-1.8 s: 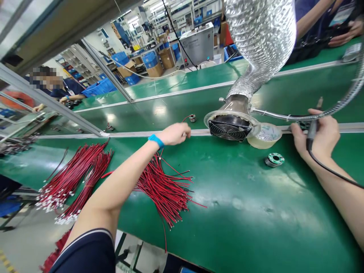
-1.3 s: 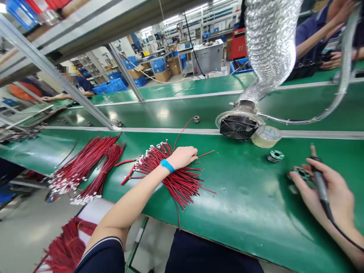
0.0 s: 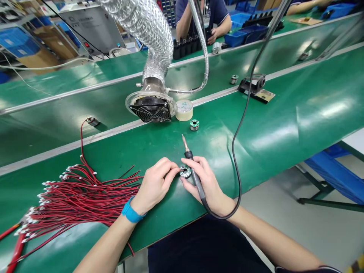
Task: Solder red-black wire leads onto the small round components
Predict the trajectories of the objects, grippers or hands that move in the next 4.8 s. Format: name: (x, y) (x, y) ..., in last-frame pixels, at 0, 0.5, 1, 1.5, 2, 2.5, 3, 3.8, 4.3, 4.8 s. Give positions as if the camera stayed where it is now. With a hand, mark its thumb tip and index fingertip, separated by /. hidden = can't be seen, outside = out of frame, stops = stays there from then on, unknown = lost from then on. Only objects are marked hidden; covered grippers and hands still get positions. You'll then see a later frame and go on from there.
soldering iron: (194, 171) (196, 174) (243, 197) (238, 188) (242, 189) (240, 188) (241, 187) (208, 106) (190, 95) (207, 100)
small round component: (185, 171) (190, 169) (193, 163) (195, 161) (198, 161) (200, 159) (203, 160) hidden (106, 107) (80, 133)
small round component: (234, 79) (234, 79) (234, 79) (234, 79) (234, 79) (234, 79) (234, 79) (234, 79) (174, 85) (193, 96)
red-black wire lead: (162, 176) (171, 172) (179, 166) (182, 165) (184, 165) (186, 163) (188, 165) hidden (61, 113) (52, 137)
left hand: (178, 169)/(178, 173) (180, 171)/(178, 176) (181, 172)/(180, 177) (181, 172)/(181, 177) (181, 172)/(181, 178) (181, 171)/(180, 177) (182, 171)/(179, 177) (173, 172)/(170, 162) (116, 117)/(115, 113) (130, 169)/(129, 170)
right hand: (184, 178)/(181, 159) (187, 180)/(183, 163) (215, 183)/(207, 185) (214, 178)/(206, 180) (218, 178)/(210, 179) (214, 176)/(206, 178) (218, 175)/(209, 177) (199, 103)/(200, 95) (181, 98)/(182, 86) (197, 101)/(202, 89)

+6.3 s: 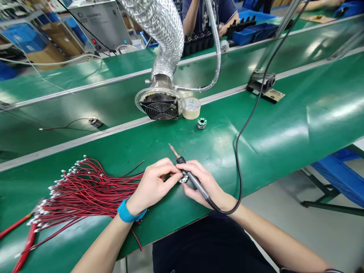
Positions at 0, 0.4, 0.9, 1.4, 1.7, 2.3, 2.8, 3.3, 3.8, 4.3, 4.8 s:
soldering iron: (191, 176) (198, 174) (246, 199) (246, 197) (247, 195) (248, 194) (245, 192) (245, 190) (243, 142) (213, 90) (215, 109)
small round component: (184, 178) (186, 175) (187, 173) (187, 173) (188, 172) (188, 172) (189, 172) (189, 171) (190, 170) (183, 172) (153, 155)
small round component: (294, 61) (294, 61) (294, 61) (294, 61) (294, 61) (294, 61) (294, 61) (294, 61) (294, 61) (207, 86) (207, 106)
red-black wire lead: (164, 177) (168, 176) (172, 175) (173, 175) (173, 175) (174, 175) (174, 175) (174, 175) (174, 173) hidden hidden
left hand: (182, 173)/(182, 178) (183, 174)/(182, 180) (181, 174)/(181, 180) (181, 174)/(181, 179) (181, 174)/(181, 179) (181, 174)/(181, 179) (181, 174)/(181, 179) (182, 174)/(181, 179) (181, 173)/(179, 179) (188, 187)/(184, 173) (119, 120)/(122, 119)
right hand: (184, 184)/(176, 166) (186, 183)/(184, 164) (219, 187)/(211, 187) (217, 185)/(210, 184) (221, 183)/(213, 182) (221, 182)/(213, 181) (218, 182)/(211, 181) (221, 180)/(213, 180) (230, 133)/(224, 129) (206, 93)/(207, 81) unknown

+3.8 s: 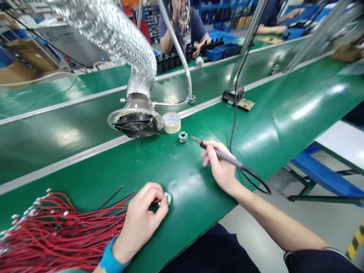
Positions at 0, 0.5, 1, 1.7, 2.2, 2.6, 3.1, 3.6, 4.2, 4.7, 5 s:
soldering iron: (222, 155) (193, 104) (195, 122) (201, 166) (183, 186) (179, 191) (191, 191) (231, 205) (234, 205) (229, 203) (231, 202)
small round component: (167, 199) (161, 199) (123, 189) (47, 168) stops
small round component: (192, 99) (186, 100) (185, 118) (182, 170) (171, 196) (169, 202) (172, 199) (172, 195) stops
red-black wire lead: (151, 203) hidden hidden (10, 185) stops
red-black wire lead: hidden hidden hidden (72, 237) (99, 251) (129, 233) (151, 216) (156, 206) (158, 204) (159, 202) (161, 203)
left hand: (164, 196)/(162, 205) (174, 210)/(168, 195) (93, 143)/(97, 141) (132, 197)/(128, 202) (157, 188)/(156, 189) (169, 195)/(167, 198) stops
right hand: (209, 147)/(203, 144) (186, 106)/(185, 95) unknown

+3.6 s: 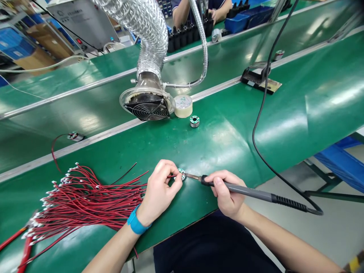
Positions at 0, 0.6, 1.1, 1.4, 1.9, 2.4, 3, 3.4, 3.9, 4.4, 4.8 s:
soldering iron: (242, 190) (245, 189) (240, 187) (242, 187) (236, 179) (201, 123) (203, 124) (203, 125) (199, 147) (193, 160) (188, 168)
small round component: (181, 174) (182, 174) (182, 174) (183, 173) (184, 174) (175, 178) (115, 151) (71, 131) stops
small round component: (195, 121) (195, 121) (195, 121) (195, 121) (195, 121) (194, 120) (197, 124) (196, 125) (190, 145) (186, 159) (182, 168)
red-black wire lead: (167, 179) (170, 178) (170, 177) (172, 177) (173, 177) (135, 190) (25, 132) (51, 128) stops
red-black wire lead: hidden hidden hidden hidden hidden hidden hidden hidden (125, 185) (149, 164) (154, 170)
left hand: (179, 173)/(179, 178) (179, 173)/(178, 179) (179, 173)/(178, 179) (178, 174)/(178, 180) (179, 174)/(178, 180) (186, 179)/(181, 173) (116, 122)/(116, 117) (124, 137)/(124, 136) (139, 180)/(136, 185) (161, 159)/(165, 158) (170, 162)/(170, 166)
right hand: (214, 178)/(205, 182) (218, 176)/(208, 179) (211, 175)/(203, 179) (215, 174)/(206, 177) (214, 164)/(206, 162) (193, 123)/(194, 106) (190, 125)/(191, 110) (190, 127)/(191, 111) (186, 148)/(184, 132) (183, 166)/(179, 147) (182, 176)/(173, 156)

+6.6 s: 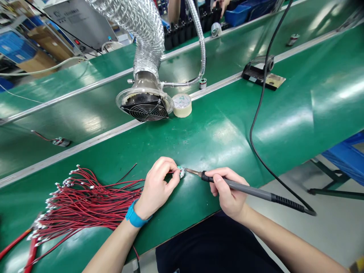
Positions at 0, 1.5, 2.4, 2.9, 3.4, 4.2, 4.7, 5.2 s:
soldering iron: (242, 187) (220, 150) (176, 89) (202, 81) (224, 125) (197, 161) (191, 170) (189, 170)
small round component: (181, 172) (179, 171) (175, 140) (99, 117) (109, 117) (59, 133) stops
small round component: (203, 83) (203, 83) hidden hidden (203, 125) (187, 168) (179, 179) (177, 178)
red-black wire lead: (166, 177) (163, 177) (162, 148) (86, 124) (65, 135) (6, 152) stops
red-black wire lead: hidden hidden hidden hidden hidden (143, 165) (156, 178) (158, 179)
left hand: (178, 169)/(177, 175) (177, 170)/(176, 176) (174, 168)/(176, 170) (151, 155)/(143, 148) (119, 120)/(117, 112) (153, 160)/(153, 163) (173, 171)/(175, 173) (174, 173)/(175, 177)
right hand: (214, 176)/(206, 176) (208, 142)/(204, 131) (166, 100)/(159, 82) (191, 89)/(192, 84) (206, 131)/(211, 113) (189, 167)/(183, 150) (180, 179)/(176, 159) (179, 181)/(175, 160)

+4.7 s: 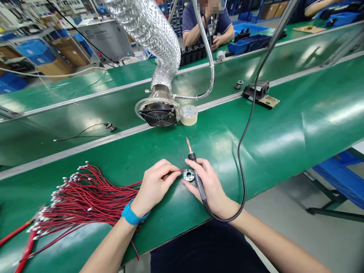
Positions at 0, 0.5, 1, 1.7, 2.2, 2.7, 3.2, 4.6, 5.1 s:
soldering iron: (196, 171) (195, 172) (196, 174) (245, 195) (246, 189) (243, 186) (246, 187) (192, 99) (203, 98)
red-black wire lead: (164, 177) (165, 178) (170, 179) (172, 179) (172, 179) (173, 180) (175, 181) hidden hidden
left hand: (179, 172)/(181, 174) (181, 173)/(181, 178) (183, 175)/(182, 180) stops
right hand: (186, 180)/(185, 160) (184, 181)/(183, 161) (185, 183)/(182, 162) (217, 184)/(209, 185) (221, 179)/(211, 181) (219, 177)/(210, 178) (222, 176)/(212, 177) (189, 101)/(186, 91) (198, 99)/(200, 89)

